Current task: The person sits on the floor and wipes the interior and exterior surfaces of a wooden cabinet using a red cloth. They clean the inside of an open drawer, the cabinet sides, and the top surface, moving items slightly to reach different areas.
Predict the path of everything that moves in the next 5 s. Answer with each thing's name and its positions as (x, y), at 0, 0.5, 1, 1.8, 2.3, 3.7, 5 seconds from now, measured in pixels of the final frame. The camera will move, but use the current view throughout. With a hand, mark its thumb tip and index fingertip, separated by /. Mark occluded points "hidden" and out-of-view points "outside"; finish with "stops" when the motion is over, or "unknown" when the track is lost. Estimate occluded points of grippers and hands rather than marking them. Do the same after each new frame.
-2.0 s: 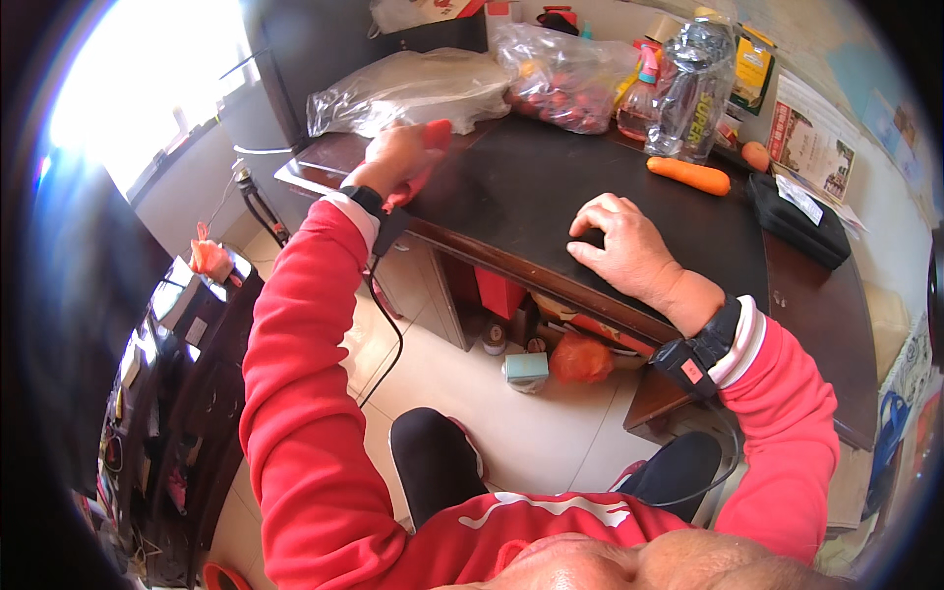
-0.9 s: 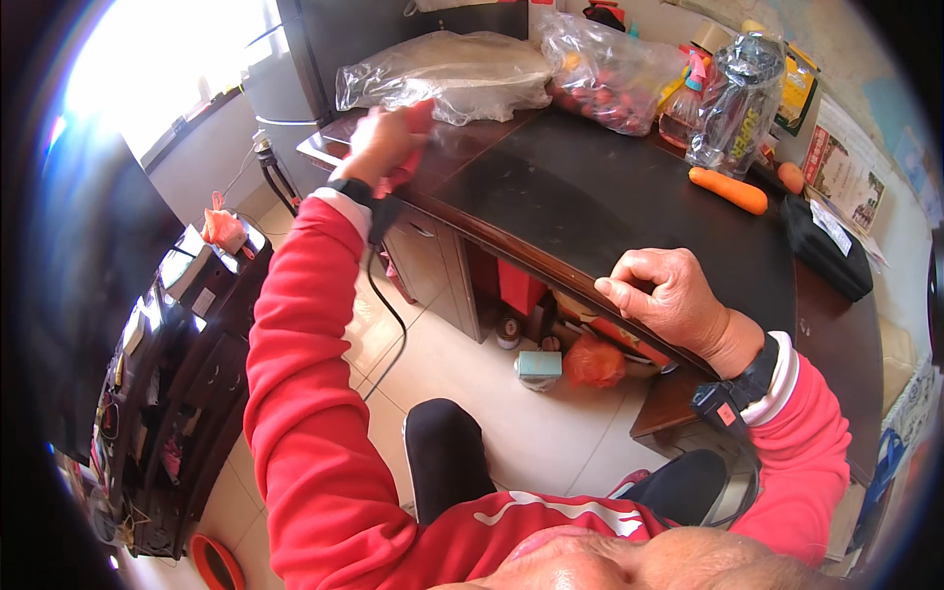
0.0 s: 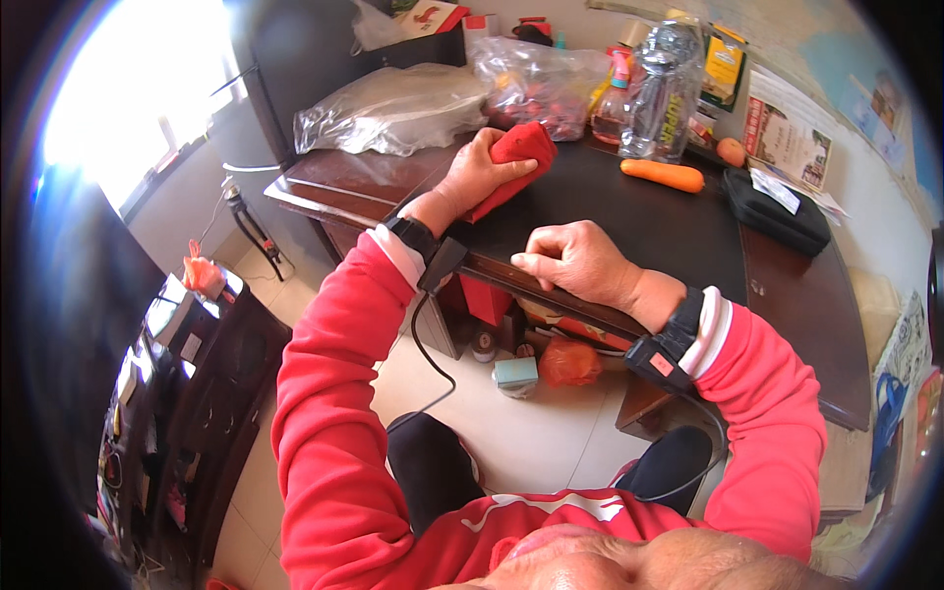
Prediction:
red cloth: (519, 159) (504, 182) (462, 136) (502, 215) (344, 222) (456, 286) (550, 335)
left hand: (528, 166)/(502, 143) (523, 179)/(503, 181) (477, 140)/(459, 126) (499, 240)/(502, 193) (353, 216)/(320, 221) (463, 291)/(438, 265) (541, 344)/(556, 332)
right hand: (518, 262)/(533, 273) (510, 283)/(519, 279) (504, 326)/(519, 319) (517, 322)/(532, 313) (544, 279)/(549, 258) (541, 281)/(542, 256) (548, 254)/(554, 250)

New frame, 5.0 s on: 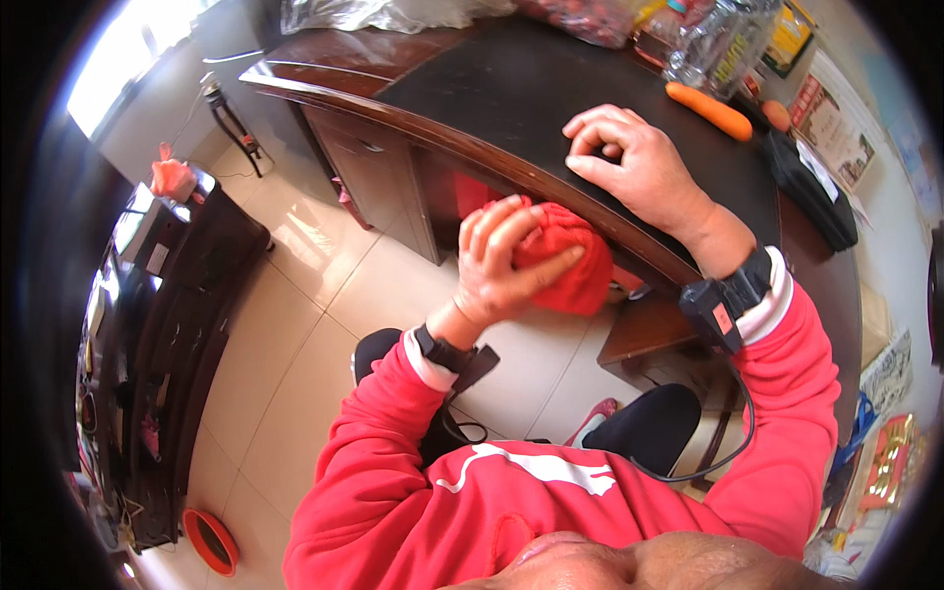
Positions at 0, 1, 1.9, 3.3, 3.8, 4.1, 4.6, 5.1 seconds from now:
red cloth: (563, 257) (391, 197) (334, 263) (260, 99) (332, 120) (305, 115) (269, 107) (408, 149)
left hand: (548, 266)/(573, 256) (395, 191)/(381, 174) (326, 256)/(321, 245) (272, 101)/(255, 98) (341, 133)/(316, 108) (307, 117)/(286, 105) (267, 104)/(261, 102) (420, 160)/(393, 131)
right hand: (579, 160)/(585, 157) (591, 174)/(596, 165) (599, 147)/(595, 148) (582, 216)/(568, 168) (578, 204)/(563, 160) (582, 213)/(569, 165) (580, 213)/(566, 162) (571, 200)/(556, 153)

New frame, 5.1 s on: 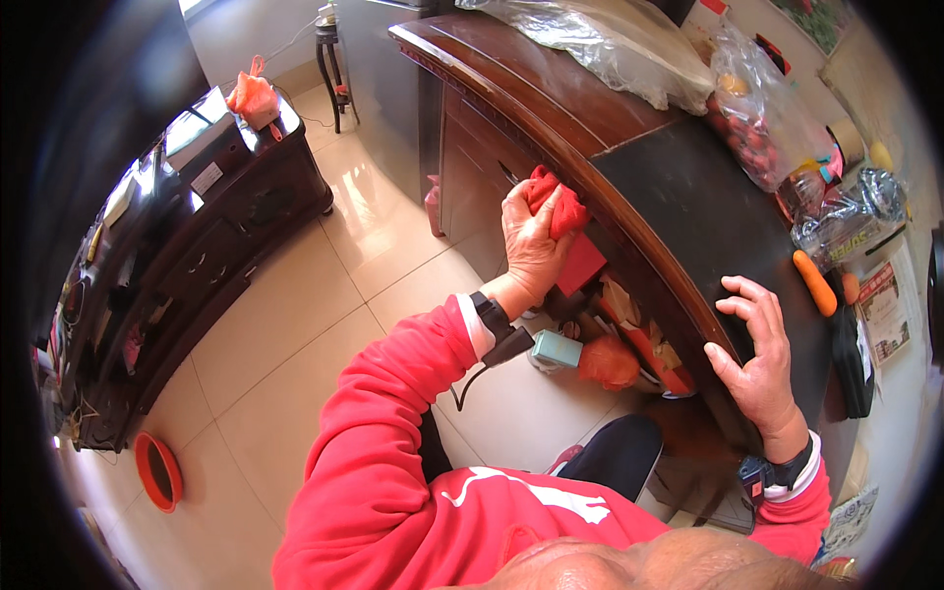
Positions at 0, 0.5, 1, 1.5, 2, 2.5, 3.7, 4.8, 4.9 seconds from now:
red cloth: (556, 204) (447, 172) (446, 131) (469, 248) (438, 146) (451, 236) (491, 268) (538, 208) (518, 210)
left hand: (561, 219)/(552, 180) (450, 168)/(442, 164) (445, 133)/(441, 130) (458, 229)/(450, 239) (440, 145)/(426, 140) (451, 220)/(445, 237) (490, 260)/(473, 260) (549, 214)/(523, 187) (526, 212)/(500, 194)
right hand: (715, 349)/(727, 310) (718, 361)/(730, 318) (720, 363)/(729, 319) (723, 365)/(731, 321) (725, 378)/(735, 327) (718, 373)/(733, 326) (724, 367)/(732, 323) (715, 356)/(724, 312) (714, 358)/(724, 313)

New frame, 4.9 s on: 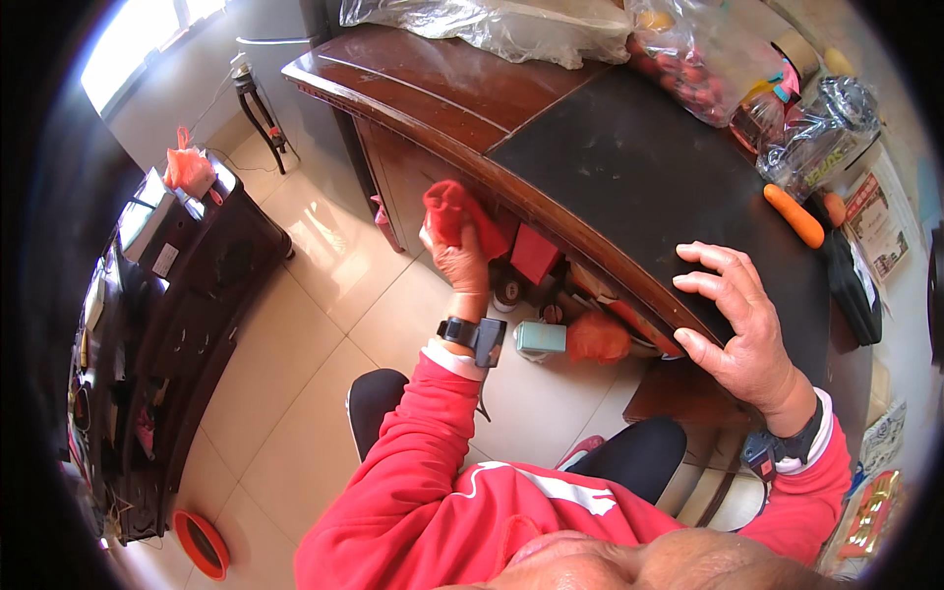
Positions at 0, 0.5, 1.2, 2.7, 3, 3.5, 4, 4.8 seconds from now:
red cloth: (457, 214) (449, 273) (406, 228) (523, 385) (545, 350) (541, 400) (552, 415) (555, 416)
small light teal box: (541, 338) (541, 338) (541, 338) (541, 338) (541, 338) (585, 396) (572, 396) (554, 314)
left hand: (465, 214)/(435, 202) (435, 262)/(434, 260) (401, 221)/(393, 219) (535, 378)/(522, 366) (563, 350)/(552, 331) (538, 398)/(532, 389) (540, 418)/(532, 407) (562, 419)/(534, 405)
right hand: (688, 335)/(687, 285) (690, 342)/(690, 288) (712, 363)/(709, 305) (710, 444)/(705, 433) (586, 396)/(584, 408) (569, 401)/(602, 402) (567, 386)/(595, 378) (545, 307)/(585, 299)

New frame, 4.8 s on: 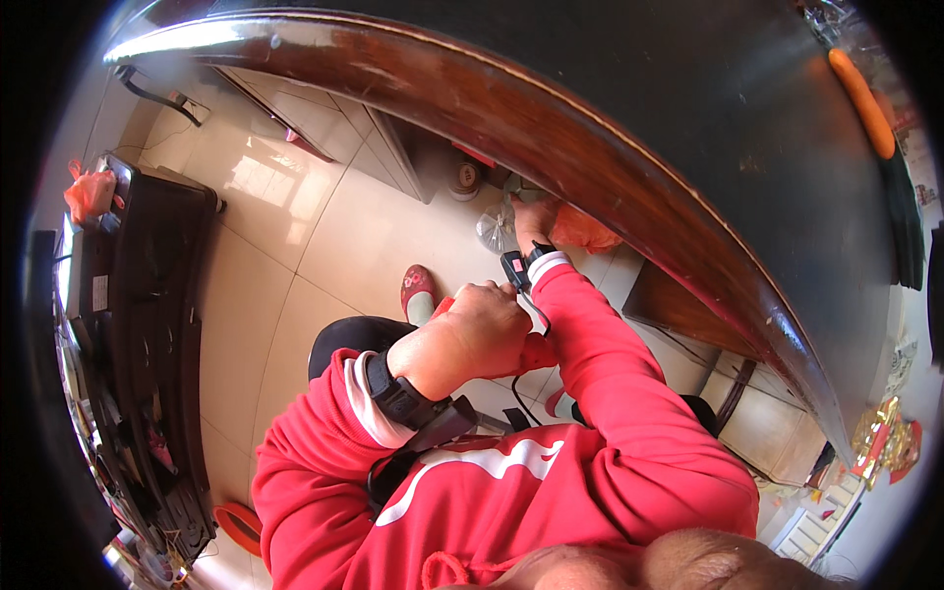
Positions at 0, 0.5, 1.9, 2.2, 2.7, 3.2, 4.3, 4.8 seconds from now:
red cloth: (531, 351) (536, 356) (537, 350) (561, 343) (570, 410) outside (858, 402) (853, 405)
left hand: (541, 357)/(504, 336) (529, 357)/(510, 334) (548, 354)/(529, 324) (568, 356)/(570, 336) (533, 404)/(570, 433) outside (856, 414)/(876, 391) (849, 410)/(876, 392)
right hand: (512, 191)/(561, 176) (522, 193)/(570, 177) (522, 205)/(551, 184) (564, 277)/(572, 269) (564, 392)/(569, 382) (589, 432)/(598, 407) (592, 413)/(599, 405) (638, 397)/(635, 391)

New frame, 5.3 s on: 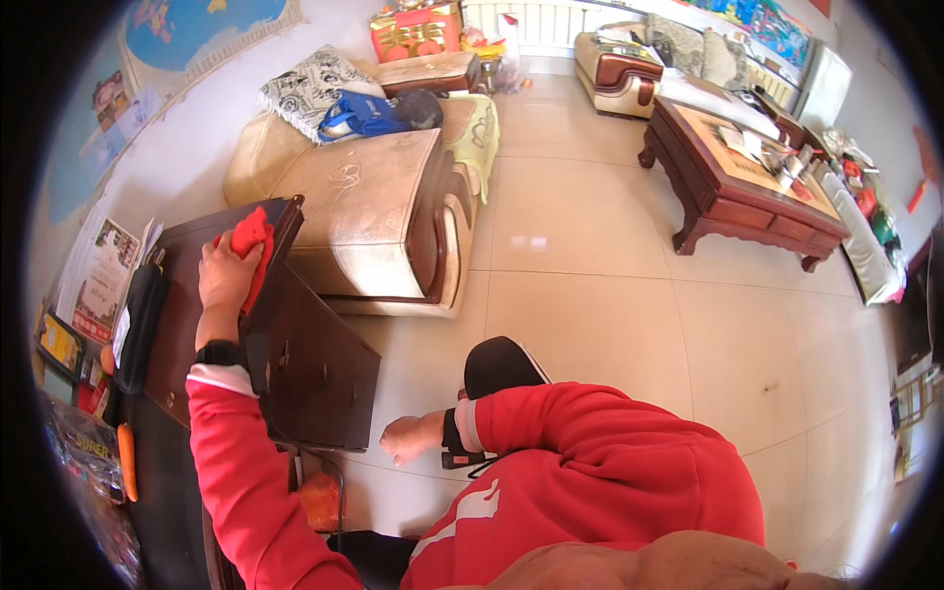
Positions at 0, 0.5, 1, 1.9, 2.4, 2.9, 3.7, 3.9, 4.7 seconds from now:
red cloth: (252, 248) (198, 443) (206, 399) (215, 556) (349, 500) (373, 510) (240, 385) (209, 265) (167, 545)
left hand: (259, 246)/(230, 231) (201, 453)/(165, 421) (214, 418)/(179, 384) (221, 553)/(186, 552) (332, 507)/(326, 494) (344, 524)/(340, 499) outside unknown
right hand: (400, 465)/(402, 451) (423, 457)/(421, 444) (424, 472)/(420, 458) (392, 484)/(381, 468) (353, 485)/(340, 497) (357, 497)/(346, 493) (227, 377)/(205, 348) (193, 281)/(194, 239) (178, 557)/(146, 536)

